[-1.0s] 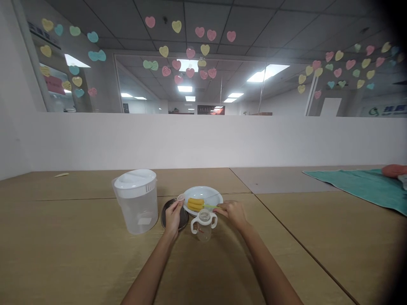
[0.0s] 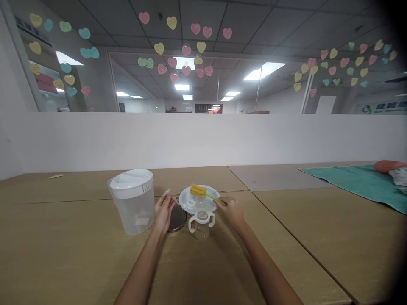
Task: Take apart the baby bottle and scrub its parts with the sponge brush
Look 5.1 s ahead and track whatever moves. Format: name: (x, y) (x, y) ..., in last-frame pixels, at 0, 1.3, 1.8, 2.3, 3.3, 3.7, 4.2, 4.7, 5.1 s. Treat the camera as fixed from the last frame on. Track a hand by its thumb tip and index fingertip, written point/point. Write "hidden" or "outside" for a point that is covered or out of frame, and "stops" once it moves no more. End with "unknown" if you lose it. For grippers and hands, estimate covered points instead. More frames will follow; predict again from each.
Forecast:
yellow sponge brush with green handle: (205, 194) (213, 194) (203, 194) (197, 202) (204, 190) (207, 190) (211, 189) (212, 188) (200, 197)
bottle straw with white weighted end: (169, 196) (167, 216) (167, 216) (167, 216) (167, 216) (167, 216) (167, 216) (167, 216) hidden
clear dome bottle cap: (200, 204) (201, 200) (184, 197) (186, 199) (170, 204) (174, 204) (172, 208) (172, 208) hidden
left hand: (171, 195)/(171, 195) (203, 204)/(201, 195) (187, 201)/(182, 189) (182, 197)/(184, 194) (171, 203)/(168, 197) (175, 208)/(175, 199) (198, 201)/(201, 199) (203, 203)/(203, 203) (183, 197)/(185, 193)
right hand: (215, 199)/(218, 202) (223, 198)/(225, 201) (216, 200)/(217, 202) (211, 209)/(212, 205) (217, 200)/(219, 197) (219, 199)/(219, 197) (223, 197)/(223, 197) (224, 197)/(223, 198) (217, 204)/(216, 202)

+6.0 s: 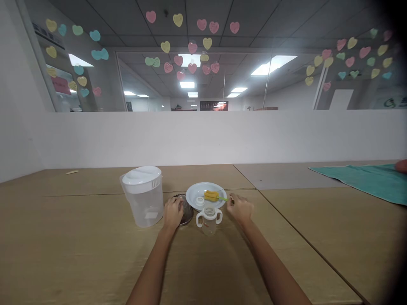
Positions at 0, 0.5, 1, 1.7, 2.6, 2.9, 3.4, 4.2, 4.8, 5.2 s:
yellow sponge brush with green handle: (216, 197) (207, 200) (206, 198) (207, 195) (202, 200) (205, 195) (209, 189) (207, 191) (224, 180) (226, 179)
white bottle collar ring: (200, 201) (193, 202) (193, 200) (189, 198) (185, 197) (187, 196) (183, 206) (182, 209) stops
left hand: (181, 204)/(184, 202) (188, 203)/(191, 200) (194, 203)/(192, 195) (191, 202)/(188, 193) (189, 201)/(183, 192) (188, 200)/(185, 192) (184, 207)/(181, 201) (184, 208)/(180, 200) (195, 205)/(199, 202) (197, 198)/(200, 197)
right hand: (232, 198)/(231, 197) (222, 201)/(221, 202) (223, 200)/(221, 200) (225, 198)/(222, 197) (223, 200)/(219, 201) (224, 199)/(220, 199) (228, 195)/(224, 195) (227, 196)/(223, 197) (236, 190)/(233, 190) (237, 190)/(234, 189)

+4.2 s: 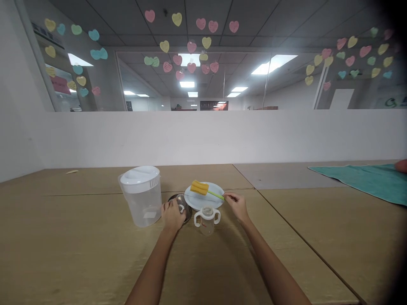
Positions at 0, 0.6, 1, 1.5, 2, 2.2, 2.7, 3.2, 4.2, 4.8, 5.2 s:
yellow sponge brush with green handle: (206, 191) (221, 180) (224, 179) (229, 177) (226, 180) (222, 180) (219, 181) (214, 179) (207, 206) (205, 200) (233, 187)
clear baby bottle with white handles: (207, 220) (207, 220) (207, 220) (207, 220) (207, 220) (207, 220) (212, 221) (196, 209) (192, 208) (184, 204) (180, 201)
left hand: (182, 208)/(178, 200) (193, 205)/(197, 202) (196, 198)/(199, 196) (203, 191)/(207, 191) (202, 196)/(206, 197) (206, 216)/(205, 208) (215, 230)/(210, 212) (201, 214)/(190, 199) (187, 211)/(198, 200) (180, 206)/(190, 193) (182, 203)/(179, 190)
right hand: (225, 196)/(222, 196) (235, 190)/(232, 190) (236, 190)/(233, 189) (238, 189)/(235, 189) (235, 191)/(233, 190) (234, 191)/(231, 191) (235, 191)/(232, 190) (233, 188)/(232, 192) (224, 195)/(230, 204) (227, 192)/(232, 200) (246, 194)/(244, 198)

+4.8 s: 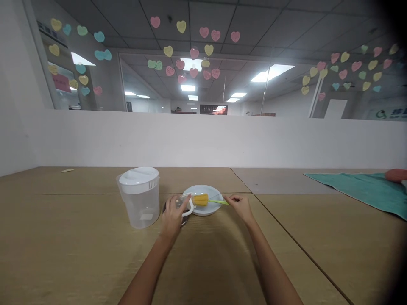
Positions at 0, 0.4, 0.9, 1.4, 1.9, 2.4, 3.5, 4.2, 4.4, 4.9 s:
yellow sponge brush with green handle: (207, 201) (230, 190) (222, 197) stops
clear baby bottle with white handles: (182, 206) (178, 203) (199, 213) (205, 221) stops
bottle straw with white weighted end: (170, 214) (170, 214) (170, 214) (170, 214) hidden hidden (192, 207) stops
thin wire straw brush: (207, 200) (207, 200) (207, 200) (207, 200) (207, 200) (207, 200) (206, 197) (206, 189) (206, 187) (198, 194)
left hand: (178, 208)/(189, 195) (180, 205)/(177, 192) (200, 221)/(191, 204) (207, 230)/(201, 214) (176, 206)/(177, 205) (180, 213)/(176, 210) (196, 207)/(199, 205) stops
right hand: (225, 195)/(229, 204) (243, 198)/(242, 202) (224, 208)/(223, 207) (221, 213)/(220, 212) (220, 212)/(220, 214) (220, 214)/(220, 215) (221, 190)/(221, 193) (202, 179)/(200, 182) (213, 168)/(211, 175) (200, 175)/(201, 189)

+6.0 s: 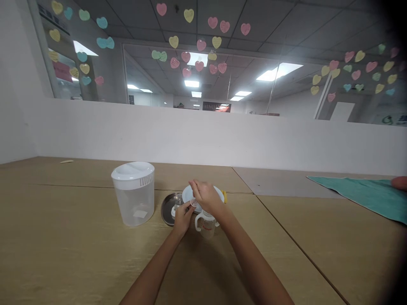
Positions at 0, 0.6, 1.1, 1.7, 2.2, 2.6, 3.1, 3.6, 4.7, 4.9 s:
bottle straw with white weighted end: (192, 204) hidden hidden hidden (191, 205) (194, 203) (193, 205) (193, 204) (201, 196) (202, 204)
thin wire straw brush: hidden hidden hidden hidden hidden (199, 194) (207, 195) (211, 195) (198, 200) (195, 201)
left hand: (196, 205)/(198, 206) (194, 204)/(197, 205) (196, 207)/(198, 211) (194, 204)/(197, 209) (193, 205)/(197, 209) (195, 205)/(198, 208) (195, 205)/(199, 208) (196, 205)/(199, 206) (178, 202)/(180, 198) (176, 205)/(179, 198)
right hand: (192, 184)/(191, 191) (186, 191)/(188, 199) (188, 196)/(186, 194) (190, 194)/(195, 197) (193, 191)/(195, 196) (199, 180)/(206, 192) (228, 172)/(232, 183) (222, 188)/(224, 194) (203, 197)/(201, 198) (207, 206)/(203, 206)

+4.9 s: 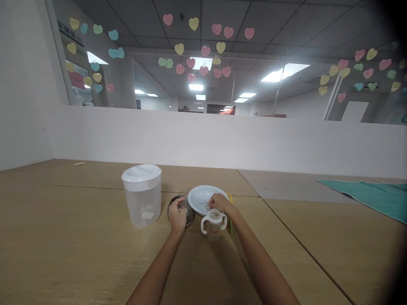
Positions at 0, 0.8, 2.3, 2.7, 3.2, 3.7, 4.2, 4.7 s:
bottle straw with white weighted end: (208, 206) (216, 201) (189, 202) hidden hidden hidden hidden hidden
white bottle collar ring: hidden hidden hidden (197, 198) (215, 213) stops
left hand: (182, 206)/(185, 200) (183, 208)/(188, 202) (183, 195)/(184, 191) (195, 205)/(199, 199) (220, 225)/(209, 199) (218, 223)/(210, 201) (218, 221)/(214, 209) (216, 222)/(212, 207)
right hand: (213, 208)/(209, 208) (211, 190)/(210, 190) (189, 204)/(180, 193) (196, 200)/(190, 192) (215, 202)/(217, 203) (214, 210)/(213, 205) (218, 210)/(215, 207) (218, 221)/(216, 213)

